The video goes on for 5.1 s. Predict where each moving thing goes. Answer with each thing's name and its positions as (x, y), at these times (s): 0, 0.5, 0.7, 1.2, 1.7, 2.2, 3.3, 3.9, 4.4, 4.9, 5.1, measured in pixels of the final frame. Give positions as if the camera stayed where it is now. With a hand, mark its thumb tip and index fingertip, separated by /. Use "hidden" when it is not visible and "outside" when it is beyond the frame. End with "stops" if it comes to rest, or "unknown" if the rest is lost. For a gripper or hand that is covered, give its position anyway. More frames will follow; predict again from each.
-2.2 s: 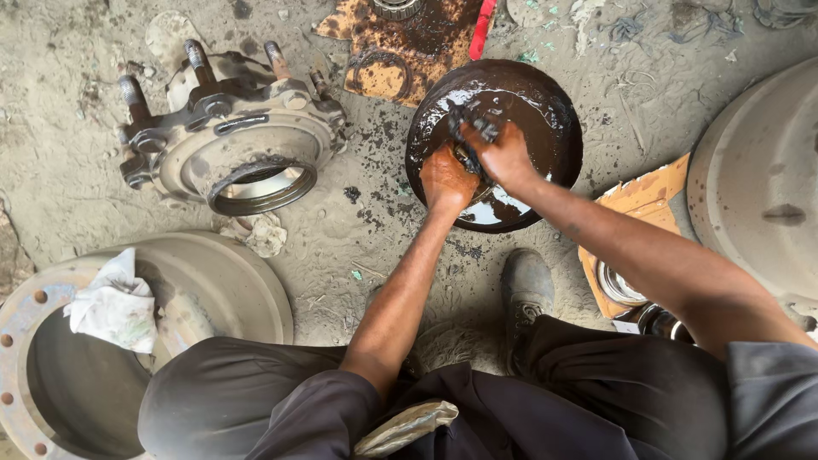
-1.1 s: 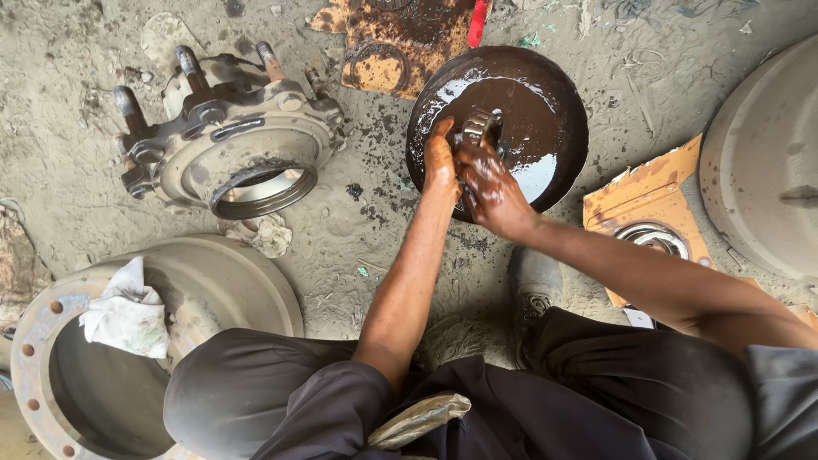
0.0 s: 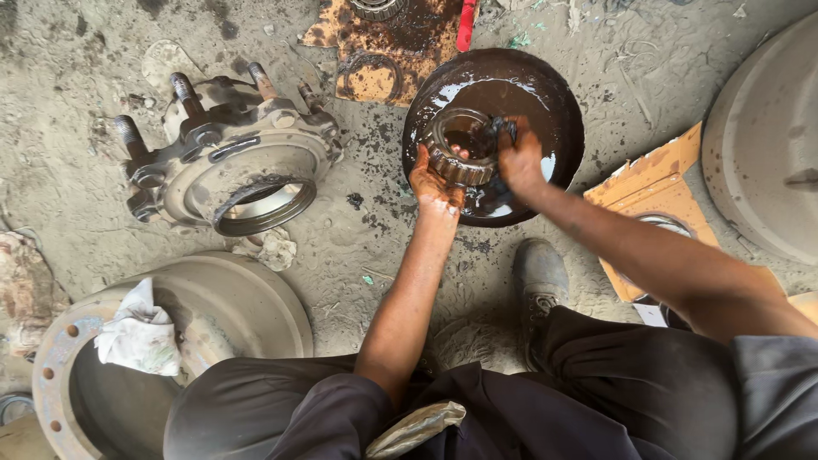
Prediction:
large tapered roller bearing: (463, 146) (470, 150) (471, 151) (467, 153) (463, 154) (454, 155) (453, 157) (478, 152) (480, 154) (466, 150) (458, 150)
dark oil-soaked rag: (504, 132) (488, 123) (481, 126) (473, 171) (498, 152) (473, 174) (498, 155) (447, 144) (458, 170) (452, 164) (475, 127)
left hand: (419, 148)/(442, 143) (423, 133)/(441, 144) (426, 133)/(444, 141) (429, 134)/(439, 140) (434, 127)/(448, 139) (427, 129)/(442, 138) (436, 132)/(444, 144) (479, 148)/(477, 165) (458, 163)/(459, 165) (451, 162)/(436, 159) (443, 153)/(437, 142)
right hand: (502, 132)/(504, 133) (484, 124)/(484, 112) (478, 126)/(476, 115) (464, 174)/(456, 154) (489, 128)/(494, 116) (461, 177)/(458, 167) (511, 163)/(502, 138) (499, 136)/(484, 135) (511, 129)/(492, 120) (505, 124)/(500, 120) (495, 117)/(490, 112)

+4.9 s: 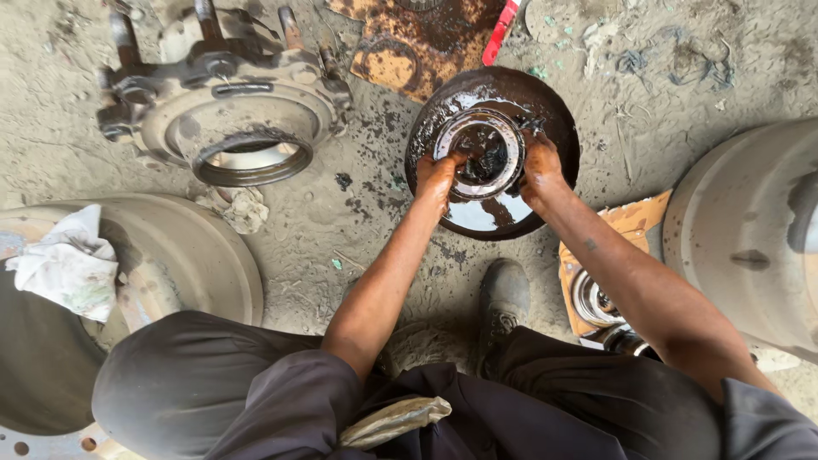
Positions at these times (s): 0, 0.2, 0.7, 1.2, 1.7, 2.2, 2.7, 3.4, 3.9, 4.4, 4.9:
large tapered roller bearing: (479, 152) (477, 148) (474, 154) (475, 160) (475, 163) (475, 165) (479, 157) (472, 167) (474, 161) (487, 160) (481, 137)
dark oil-soaked rag: (484, 156) (534, 123) (540, 146) (516, 145) (524, 147) (537, 150) (569, 154) stops
left hand: (461, 160)/(446, 153) (461, 147)/(458, 135) (468, 148)/(460, 141) (474, 159)/(465, 146) (474, 161)/(465, 148) (480, 162)/(468, 149) (444, 115)/(452, 141) (443, 114)/(450, 128) (446, 118)/(458, 140) (477, 136)/(467, 139) (468, 114)/(460, 115)
right hand: (525, 137)/(519, 132) (525, 127)/(518, 121) (524, 143)/(526, 136) (507, 137)/(508, 121) (504, 138)/(503, 132) (504, 137)/(505, 127) (473, 178)/(464, 171) (492, 147)/(483, 139) (502, 125)/(503, 118) (525, 127)/(525, 124) (510, 178)/(508, 163)

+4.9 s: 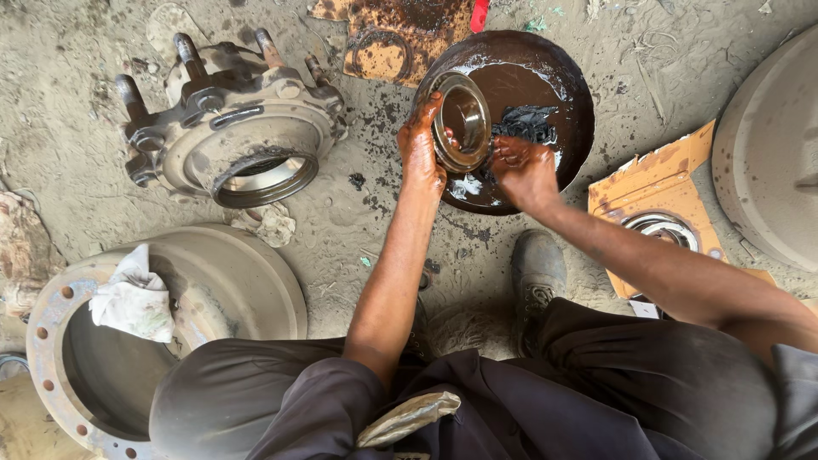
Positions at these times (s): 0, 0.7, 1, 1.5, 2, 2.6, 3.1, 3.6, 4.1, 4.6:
large tapered roller bearing: (460, 123) (446, 124) (444, 124) (453, 142) (466, 144) (499, 138) (478, 147) (471, 164) (499, 153) (517, 146)
dark oil-soaked rag: (527, 125) (527, 125) (527, 125) (487, 145) (475, 122) (482, 164) (468, 155) (466, 170) (486, 167) (486, 167)
small tapered roller bearing: hidden hidden hidden hidden hidden hidden hidden (369, 12) (369, 12) outside
left hand: (438, 104)/(436, 104) (462, 111)/(454, 110) (464, 114)/(455, 111) (434, 114)/(459, 129) (434, 115)/(460, 121) (468, 147)/(471, 146) (463, 152)/(453, 143) (459, 159)/(453, 147) (458, 131)/(436, 120) (388, 11)/outside
right hand: (500, 158)/(495, 143) (482, 171)/(475, 165) (478, 162)/(476, 159) (510, 132)/(514, 111) (476, 121)/(487, 115) (515, 85)/(510, 109) (519, 91)/(499, 116) (495, 109)/(478, 141) (505, 150)/(510, 128) (525, 140)/(524, 118)

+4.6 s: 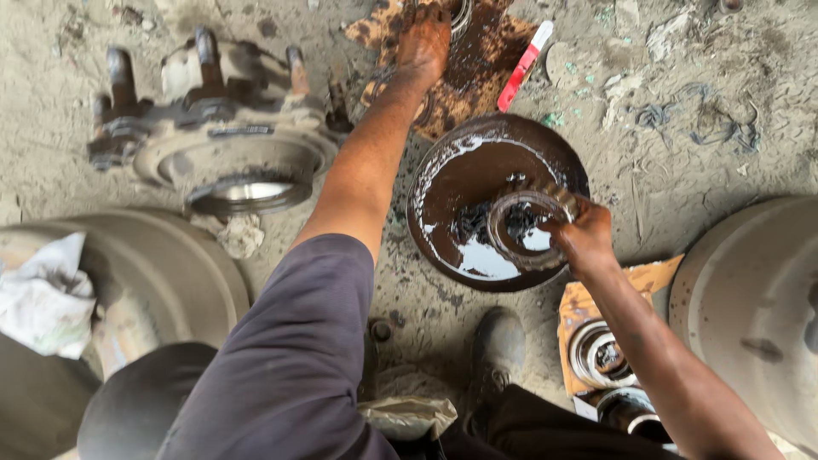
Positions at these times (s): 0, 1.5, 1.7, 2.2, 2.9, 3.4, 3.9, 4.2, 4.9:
large tapered roller bearing: (530, 226) outside outside outside outside outside (438, 25) outside outside
small tapered roller bearing: (444, 13) (396, 83) (397, 88) (401, 90) (401, 97) (399, 96) (400, 96) (399, 94) (406, 116)
left hand: (436, 33)/(441, 10) (414, 122)/(415, 119) (415, 124)/(414, 121) (414, 128)/(412, 129) (414, 134)/(414, 130) (412, 133)/(412, 132) (416, 133)/(420, 129) (415, 130)/(418, 128) (425, 144)/(428, 145)
right hand: (540, 224)/(545, 203) outside outside outside outside outside (445, 0)/(447, 0) outside outside

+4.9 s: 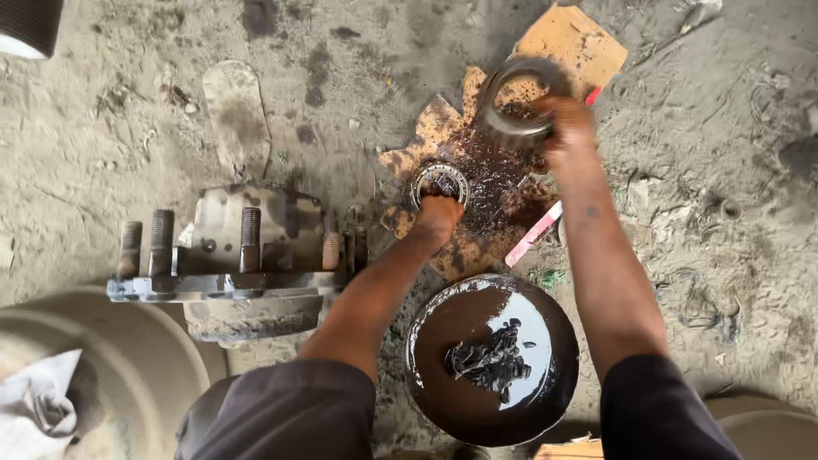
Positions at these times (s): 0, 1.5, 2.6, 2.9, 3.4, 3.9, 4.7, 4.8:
large tapered roller bearing: (525, 98) (614, 91) (571, 125) (585, 110) (584, 135) (570, 131) (675, 70) (681, 77)
small tapered roller bearing: (440, 189) (441, 179) (440, 177) (440, 181) (444, 173) (441, 172) (443, 164) (444, 167)
left hand: (449, 211)/(452, 214) (444, 205)/(442, 201) (446, 207)/(445, 205) (445, 201)/(443, 198) stops
right hand: (550, 91)/(551, 87) (631, 88)/(630, 87) (591, 116)/(599, 112) (592, 94)/(612, 81) (601, 119)/(612, 114) (588, 114)/(597, 109) (679, 93)/(684, 84) (677, 93)/(679, 83)

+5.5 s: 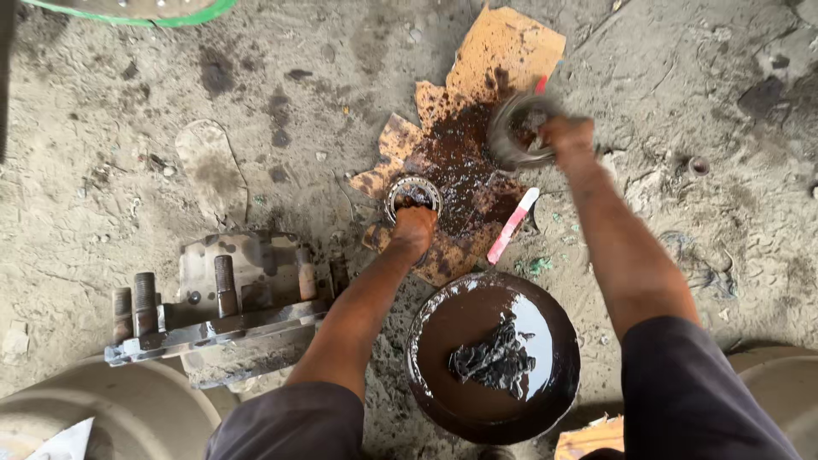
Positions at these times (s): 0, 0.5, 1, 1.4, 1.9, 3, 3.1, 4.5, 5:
large tapered roller bearing: (525, 130) (525, 151) (547, 267) (550, 377) (487, 438) (481, 453) (480, 454) (484, 437) (467, 423)
dark oil-soaked rag: (492, 359) (492, 359) (492, 359) (492, 359) (492, 359) (492, 359) (492, 359) (492, 359) (518, 350)
small tapered roller bearing: (413, 203) (415, 199) (420, 186) (423, 202) stops
left hand: (421, 228)/(417, 224) (423, 221)/(427, 222) (438, 217)/(435, 210) (463, 281)/(470, 274) (425, 366)/(461, 348) (408, 400)/(447, 379) (412, 384)/(451, 374) (452, 405)/(509, 412) (425, 408)/(483, 379)
right hand: (540, 118)/(542, 111) (543, 154)/(549, 141) (567, 278)/(575, 260) (560, 399)/(575, 359) outside outside outside outside (527, 389)/(541, 365)

